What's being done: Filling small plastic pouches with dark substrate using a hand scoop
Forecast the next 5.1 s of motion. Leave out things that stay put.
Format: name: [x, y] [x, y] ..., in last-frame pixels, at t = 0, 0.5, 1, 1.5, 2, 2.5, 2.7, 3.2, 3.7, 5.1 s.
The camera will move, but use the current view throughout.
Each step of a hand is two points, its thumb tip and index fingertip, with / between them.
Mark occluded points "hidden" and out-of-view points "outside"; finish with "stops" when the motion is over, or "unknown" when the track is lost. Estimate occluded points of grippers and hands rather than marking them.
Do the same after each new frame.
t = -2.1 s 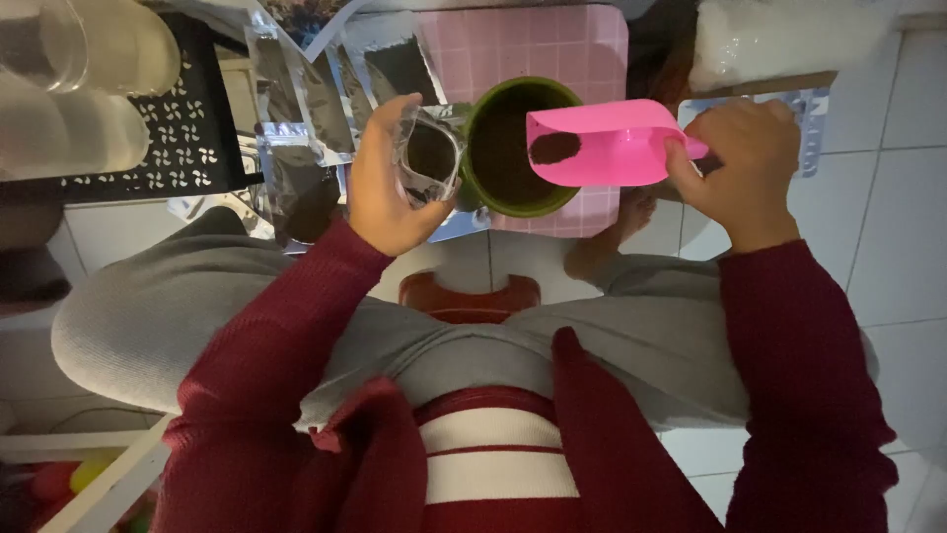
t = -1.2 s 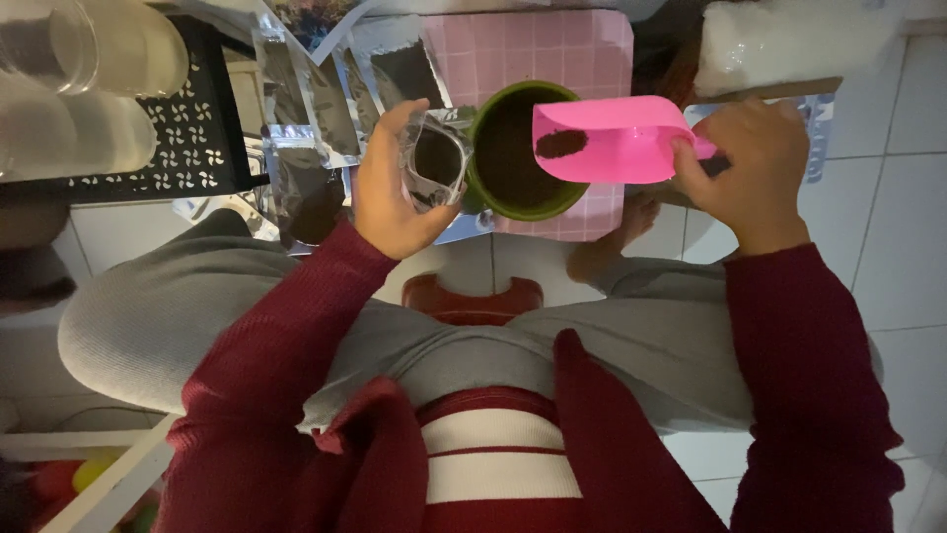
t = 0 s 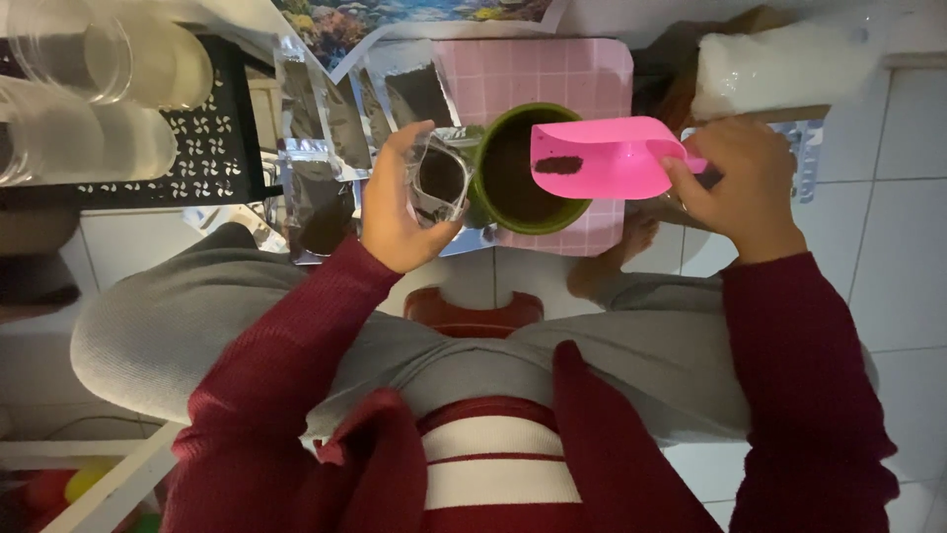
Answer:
pink plastic scoop: [613, 158] [625, 139] [629, 105] [618, 74] [628, 68] [625, 84] [612, 94] [582, 96] [551, 117] [543, 122]
clear zip pouch of dark substrate: [441, 176] [446, 176] [442, 168] [450, 160] [450, 168] [455, 169] [459, 169] [449, 156] [438, 156] [441, 161]
left hand: [464, 209]/[427, 129] [465, 211]/[431, 129] [453, 204]/[427, 119] [464, 196]/[437, 114] [462, 200]/[435, 118] [463, 205]/[444, 121] [467, 203]/[447, 121] [476, 188]/[426, 104] [461, 186]/[425, 99] [455, 187]/[420, 103]
right hand: [669, 155]/[688, 175] [681, 135]/[718, 170] [698, 93]/[744, 132] [694, 55]/[735, 99] [708, 60]/[743, 98] [704, 67]/[741, 114] [684, 71]/[729, 115] [655, 76]/[692, 109] [620, 91]/[660, 114] [610, 109]/[646, 122]

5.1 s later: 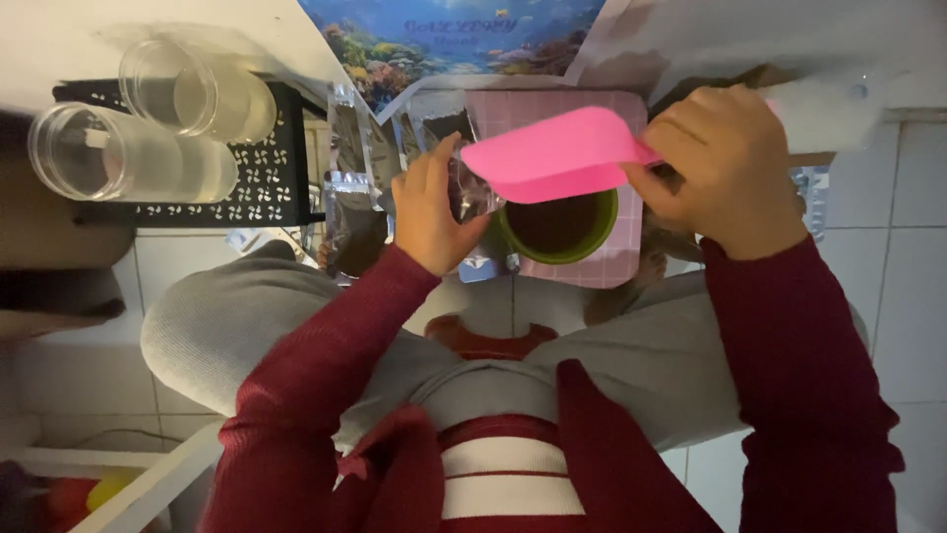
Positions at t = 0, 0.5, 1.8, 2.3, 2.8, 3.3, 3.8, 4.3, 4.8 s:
pink plastic scoop: [565, 155] [606, 146] [585, 199] [609, 207] [650, 186] [656, 161] [616, 158] [576, 156] [559, 152]
clear zip pouch of dark substrate: [471, 190] [474, 185] [470, 189] [468, 193] [487, 200] [496, 198] [494, 187] [481, 186] [471, 183]
left hand: [482, 214]/[456, 139] [486, 214]/[451, 141] [478, 210]/[459, 147] [483, 216]/[459, 152] [505, 221]/[482, 161] [527, 230]/[490, 160] [526, 219]/[486, 142] [517, 216]/[470, 138] [504, 206]/[457, 132]
right hand: [625, 145]/[658, 156] [668, 129]/[713, 154] [617, 189]/[637, 193] [656, 197]/[663, 208] [706, 177]/[737, 209] [720, 157]/[757, 198] [683, 151]/[695, 169] [648, 153]/[663, 164] [631, 159]/[648, 160]

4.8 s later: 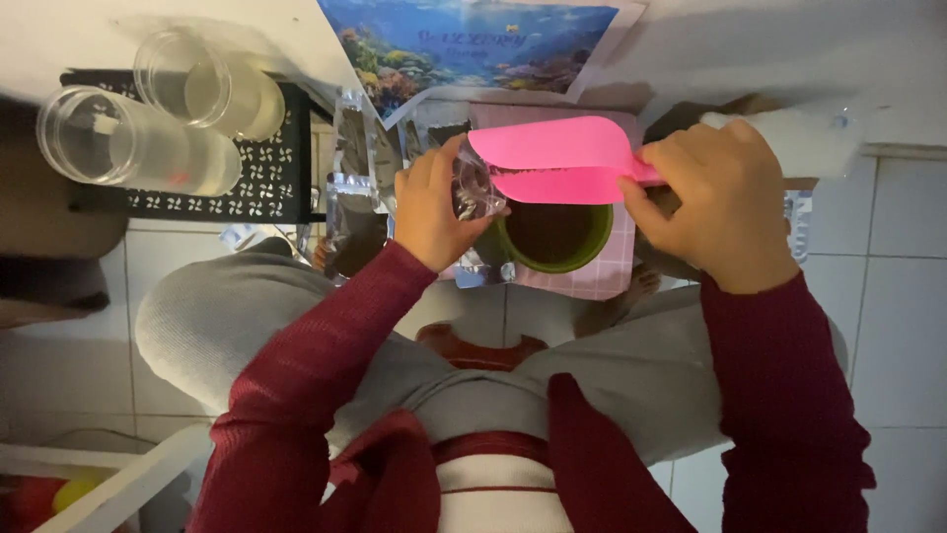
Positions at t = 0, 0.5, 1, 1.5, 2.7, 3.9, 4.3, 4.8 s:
pink plastic scoop: [562, 160] [552, 162] [548, 162] [577, 150] [583, 218] [648, 179] [645, 163] [607, 165]
clear zip pouch of dark substrate: [473, 188] [467, 189] [464, 189] [462, 182] [481, 190] [497, 198] [497, 192] [483, 182]
left hand: [505, 213]/[463, 138] [488, 213]/[454, 141] [484, 213]/[450, 142] [488, 208]/[442, 143] [501, 210]/[473, 145] [527, 240]/[493, 147] [524, 232]/[491, 143] [516, 214]/[475, 138]
right hand: [630, 170]/[647, 171] [606, 182]/[634, 167] [610, 176]/[633, 172] [639, 166]/[658, 182] [617, 218]/[631, 215] [712, 190]/[725, 206] [712, 165]/[715, 181] [685, 159]/[693, 172]

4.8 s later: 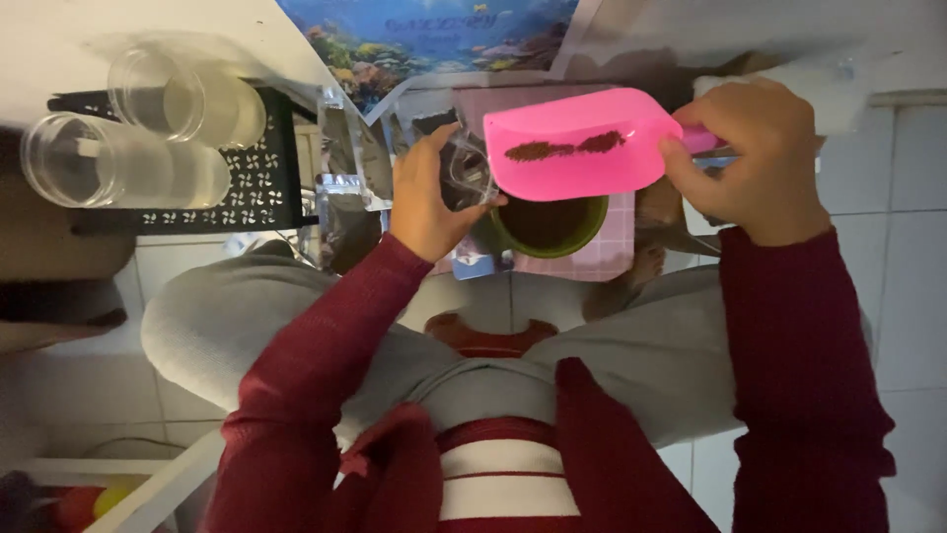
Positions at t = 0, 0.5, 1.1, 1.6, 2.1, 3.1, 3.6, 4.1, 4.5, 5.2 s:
pink plastic scoop: [590, 144] [562, 139] [553, 141] [566, 139] [603, 165] [572, 180] [626, 191] [650, 166] [633, 140] [543, 141]
clear zip pouch of dark substrate: [466, 172] [463, 177] [461, 178] [463, 177] [452, 184] [465, 183] [459, 187] [481, 195] [480, 186] [448, 170]
left hand: [504, 202]/[454, 128] [502, 204]/[452, 129] [500, 204]/[449, 131] [500, 207]/[451, 132] [486, 202]/[434, 144] [487, 203]/[450, 142] [485, 209]/[446, 147] [501, 219]/[471, 153] [502, 217]/[464, 142] [475, 196]/[433, 123]
right hand: [671, 130]/[680, 143] [638, 125]/[673, 161] [634, 131]/[649, 146] [637, 125]/[672, 160] [652, 163]/[664, 174] [609, 192]/[627, 190] [699, 188]/[705, 202] [723, 151]/[738, 185] [712, 116]/[722, 147] [636, 106]/[646, 125]

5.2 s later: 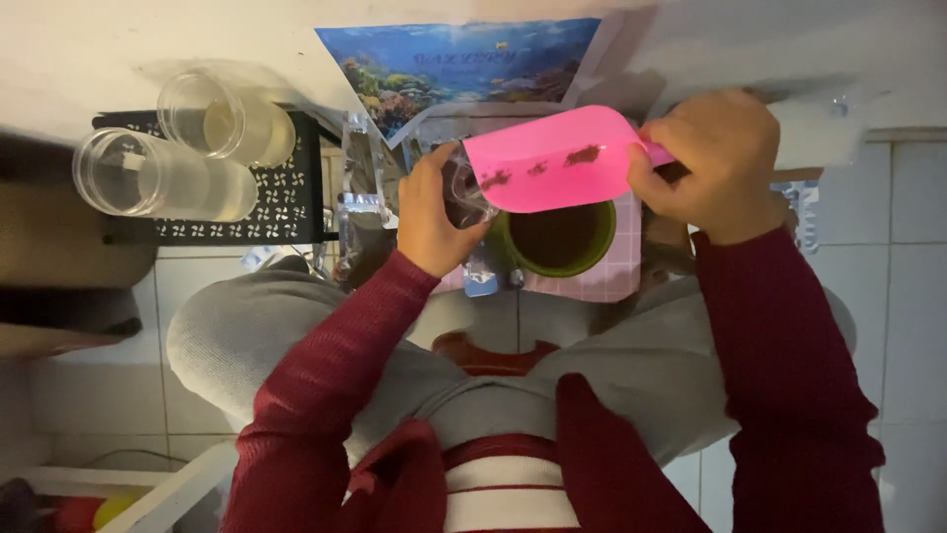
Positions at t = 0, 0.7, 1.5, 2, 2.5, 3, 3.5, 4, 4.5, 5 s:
pink plastic scoop: [562, 160] [555, 151] [617, 164] [564, 215] [541, 202] stops
clear zip pouch of dark substrate: [466, 190] [468, 193] [461, 183] [464, 190] [451, 209] [494, 169] [502, 166] [486, 149] [503, 157] [526, 145]
left hand: [490, 215]/[454, 146] [486, 216]/[456, 149] [495, 206]/[442, 145] [495, 206]/[448, 155] [500, 215]/[430, 173] [508, 215]/[493, 197] [461, 188]/[473, 196] [441, 181]/[461, 175] [453, 188]/[473, 189] [468, 186]/[463, 138]
right hand: [645, 133]/[654, 151] [634, 131]/[655, 163] [684, 153]/[707, 170] [588, 206]/[608, 213] [462, 252]/[462, 188] [491, 218]/[497, 184] [533, 167]/[543, 204] [564, 150]/[605, 94] [531, 178]/[531, 147] [565, 150]/[557, 171]

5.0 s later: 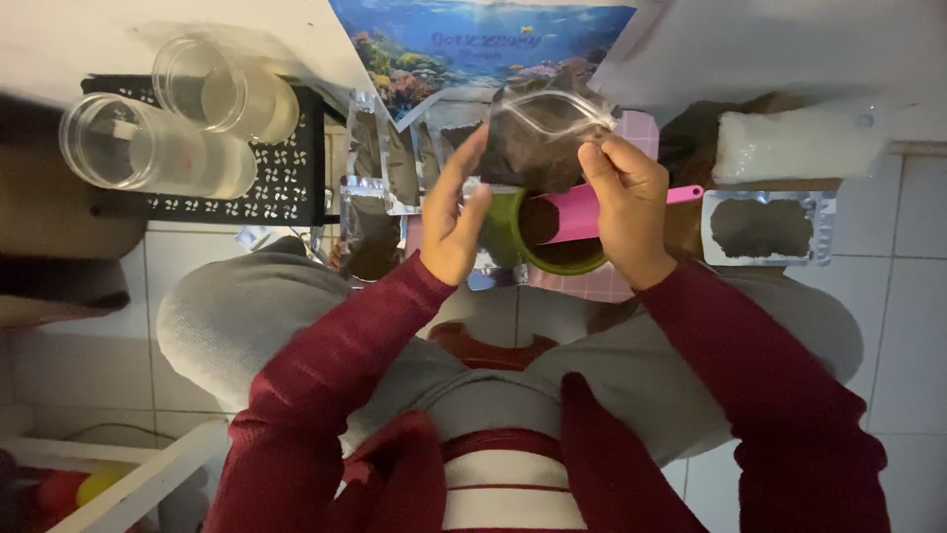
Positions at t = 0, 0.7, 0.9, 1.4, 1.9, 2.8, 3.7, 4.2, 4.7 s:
pink plastic scoop: [577, 213] [577, 213] [577, 213] [577, 213] [577, 213] [577, 213] [590, 217] [599, 203] [614, 206]
clear zip pouch of dark substrate: [545, 141] [519, 146] [520, 153] [528, 153] [551, 159] [494, 212] [462, 190] [470, 190] [476, 187]
left hand: [484, 182]/[482, 130] [466, 164]/[484, 160] [470, 165]/[489, 157] [471, 169]/[490, 171] [496, 185]/[502, 191] [554, 238]/[450, 151] [470, 225]/[443, 129] [482, 215]/[462, 142] [491, 211]/[468, 137]
right hand: [586, 148]/[576, 170] [562, 190]/[573, 136] [543, 193]/[538, 143] [570, 169]/[568, 203] [587, 169]/[593, 205] [502, 223]/[488, 203] [608, 220]/[637, 215] [635, 207]/[668, 216] [657, 209]/[684, 221]

